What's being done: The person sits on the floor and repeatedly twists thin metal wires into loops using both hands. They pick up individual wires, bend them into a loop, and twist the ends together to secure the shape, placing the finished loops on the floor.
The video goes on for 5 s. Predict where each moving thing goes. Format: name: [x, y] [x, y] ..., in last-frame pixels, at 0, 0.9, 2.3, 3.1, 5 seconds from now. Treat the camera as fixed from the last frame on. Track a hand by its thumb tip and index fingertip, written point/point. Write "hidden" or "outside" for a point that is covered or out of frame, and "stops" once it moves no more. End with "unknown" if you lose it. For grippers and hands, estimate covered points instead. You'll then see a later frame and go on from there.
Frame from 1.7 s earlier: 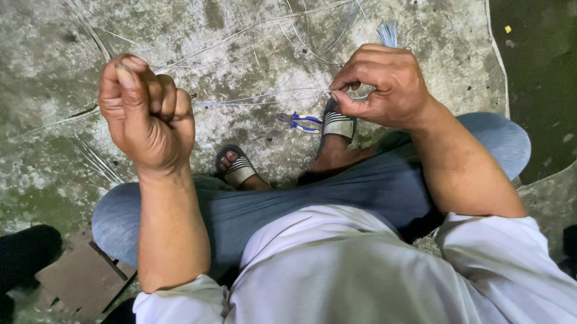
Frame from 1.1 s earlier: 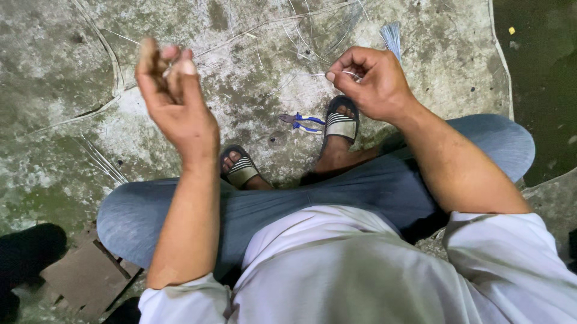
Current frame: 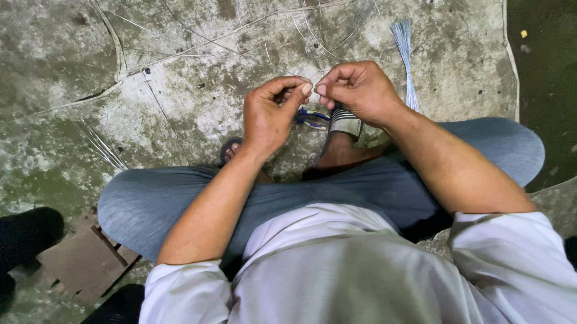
thin metal wire: [293, 77] [297, 89] [305, 90] [300, 94] hidden
left hand: [305, 89]/[307, 82] [307, 101]/[303, 113] [297, 98]/[295, 100] [303, 106]/[303, 113] [195, 54]/[207, 67]
right hand: [321, 88]/[320, 90] [318, 116]/[322, 108] [319, 104]/[317, 88] [311, 109]/[314, 104] outside

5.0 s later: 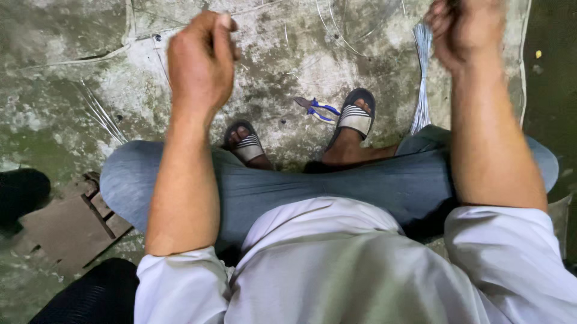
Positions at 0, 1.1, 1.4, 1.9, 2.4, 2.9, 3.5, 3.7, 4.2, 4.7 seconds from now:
short metal wire piece: [286, 33] [286, 33] [286, 33] [289, 42] [342, 41] hidden hidden hidden hidden hidden
left hand: [225, 22]/[234, 39] [242, 18]/[237, 17] [260, 21]/[250, 17] [269, 39]/[260, 33] [295, 55]/[288, 56] [296, 54]/[291, 53] [297, 56]/[289, 49] [300, 56]/[290, 50] [288, 51]/[281, 44] [308, 42]/[310, 45]
right hand: outside [312, 67]/[309, 68] [291, 75]/[282, 47] [296, 63]/[302, 58] [338, 27]/[334, 25] [358, 69]/[348, 60] [318, 76]/[315, 73] [315, 63]/[314, 61] [315, 46]/[316, 45] [308, 53]/[313, 48]

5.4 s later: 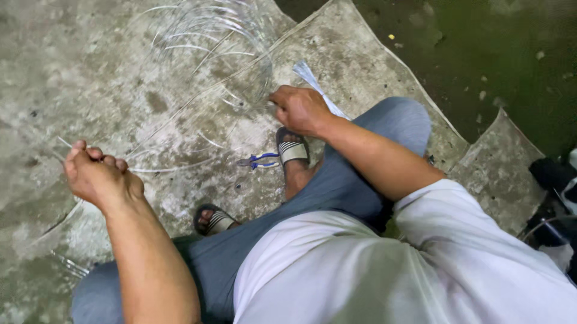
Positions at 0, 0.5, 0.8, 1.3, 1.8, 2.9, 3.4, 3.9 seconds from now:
thin metal wire: [167, 169] [197, 98] [205, 115] [246, 196] [225, 113] [215, 157] [198, 150] [202, 147]
left hand: [80, 150]/[81, 144] [177, 123]/[185, 121] [172, 119]/[181, 115] [191, 112]/[192, 104] [221, 120]/[220, 115] [169, 125]/[179, 117] [106, 162]/[122, 158] [88, 171]/[104, 164]
right hand: [276, 110]/[272, 102] [252, 119]/[240, 108] [248, 127]/[238, 119] [252, 177]/[247, 182] [236, 114]/[226, 95] [227, 163]/[225, 159] [258, 131]/[262, 126] [267, 125]/[275, 119]

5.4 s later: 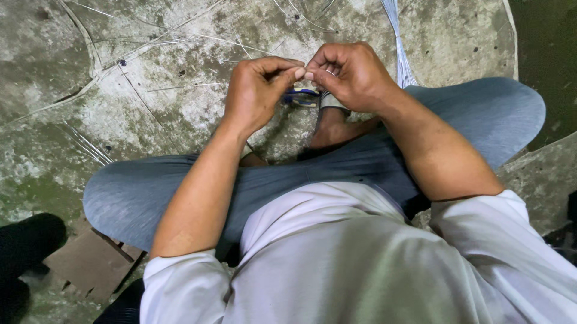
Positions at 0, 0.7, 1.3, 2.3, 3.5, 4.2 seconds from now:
thin metal wire: [275, 56] [284, 54] [297, 65] [300, 70] [300, 68] [293, 86]
left hand: [299, 71]/[299, 65] [296, 64]/[298, 59] [295, 74]/[293, 75] [302, 76]/[296, 79] [299, 78]/[295, 80] [292, 88]/[291, 91]
right hand: [310, 76]/[314, 74] [313, 64]/[311, 68] [307, 76]/[308, 75] [319, 73]/[315, 79] [311, 76]/[308, 79] [308, 98]/[309, 89]

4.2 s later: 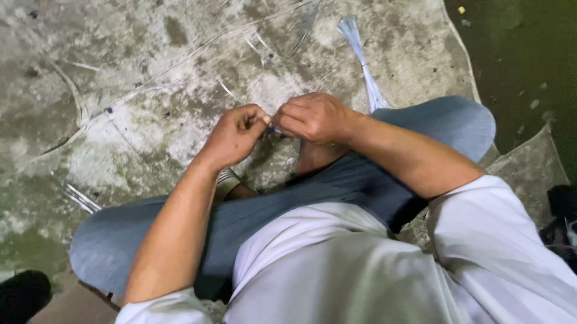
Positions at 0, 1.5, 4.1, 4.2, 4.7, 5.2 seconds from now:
thin metal wire: [270, 119] [343, 67] hidden hidden hidden hidden
thin metal wire: hidden hidden hidden [261, 20] [239, 93] [259, 59]
left hand: [269, 120]/[269, 123] [253, 116]/[254, 110] [211, 74]/[199, 59] [233, 73]/[226, 61] [82, 78]/[90, 70] [120, 68]/[129, 56]
right hand: [284, 128]/[283, 121] [418, 30]/[421, 44] unknown

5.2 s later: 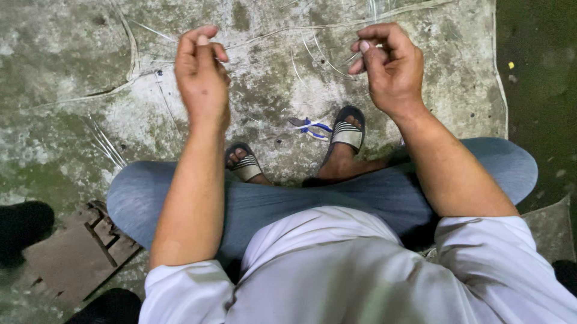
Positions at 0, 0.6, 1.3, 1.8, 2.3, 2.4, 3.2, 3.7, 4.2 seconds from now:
thin metal wire: [329, 61] [289, 166] [317, 72] [315, 69] [277, 105] [277, 105] [280, 85] [277, 83] [313, 65]
left hand: [202, 37]/[212, 28] [259, 48]/[267, 39] [310, 84]/[312, 74] [306, 79]/[312, 77] [255, 51]/[264, 50] [250, 50]/[261, 52] [158, 41]/[168, 53] [152, 44]/[162, 55] [262, 62]/[250, 51]
right hand: [364, 45]/[360, 32] [302, 118]/[289, 113] [326, 66]/[326, 64] [318, 73]/[321, 59] [284, 115]/[282, 110] [287, 113]/[285, 109] [348, 93]/[354, 86] [353, 91]/[358, 86] [341, 71]/[345, 71]

